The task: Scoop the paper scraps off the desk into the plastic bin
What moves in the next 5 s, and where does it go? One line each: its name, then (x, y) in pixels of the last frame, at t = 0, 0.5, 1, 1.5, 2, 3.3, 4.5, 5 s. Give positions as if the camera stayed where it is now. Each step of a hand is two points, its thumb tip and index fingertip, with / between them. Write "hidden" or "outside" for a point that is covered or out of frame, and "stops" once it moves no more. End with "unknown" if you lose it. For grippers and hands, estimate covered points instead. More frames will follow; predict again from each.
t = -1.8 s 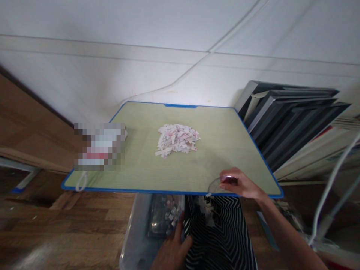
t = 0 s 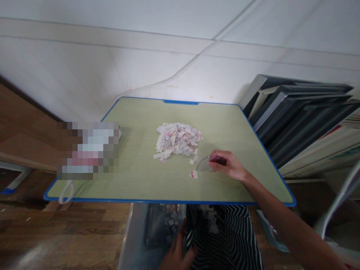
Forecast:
clear scraper with dark red handle: (209, 163) (216, 177) (227, 189) (230, 190) (212, 157) (212, 167) (218, 160) (216, 162)
white paper scrap with pink mark: (193, 175) (203, 188) (214, 201) hidden hidden hidden hidden hidden
small white paper scrap: (195, 158) (195, 158) (195, 158) (195, 158) (195, 158) (195, 171) (201, 163) (201, 162)
left hand: (188, 269)/(199, 238) (187, 264)/(197, 247) (189, 268)/(202, 240) (189, 267)/(201, 242) (187, 263)/(199, 244) (188, 266)/(201, 242) (188, 267)/(201, 241) (190, 267)/(198, 245)
right hand: (207, 164)/(212, 166) (214, 178)/(220, 180) (226, 191)/(231, 193) (227, 190)/(234, 192) (211, 157)/(216, 161) (210, 167)/(216, 171) (219, 161)/(221, 166) (216, 163)/(218, 168)

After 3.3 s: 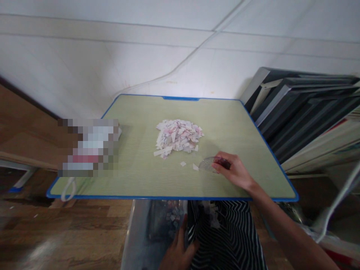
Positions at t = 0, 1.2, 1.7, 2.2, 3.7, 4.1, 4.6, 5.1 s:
clear scraper with dark red handle: (213, 163) (219, 156) (217, 158) (217, 158) (217, 161) (215, 159) (218, 181) (213, 176)
small white paper scrap: (195, 167) (201, 159) (201, 158) (202, 156) (206, 154) (204, 161) (204, 188) (205, 189)
right hand: (211, 163)/(217, 167) (220, 157)/(222, 161) (216, 159)/(219, 164) (216, 159)/(219, 165) (218, 161)/(222, 166) (215, 160)/(217, 164) (216, 182)/(223, 185) (211, 177)/(217, 181)

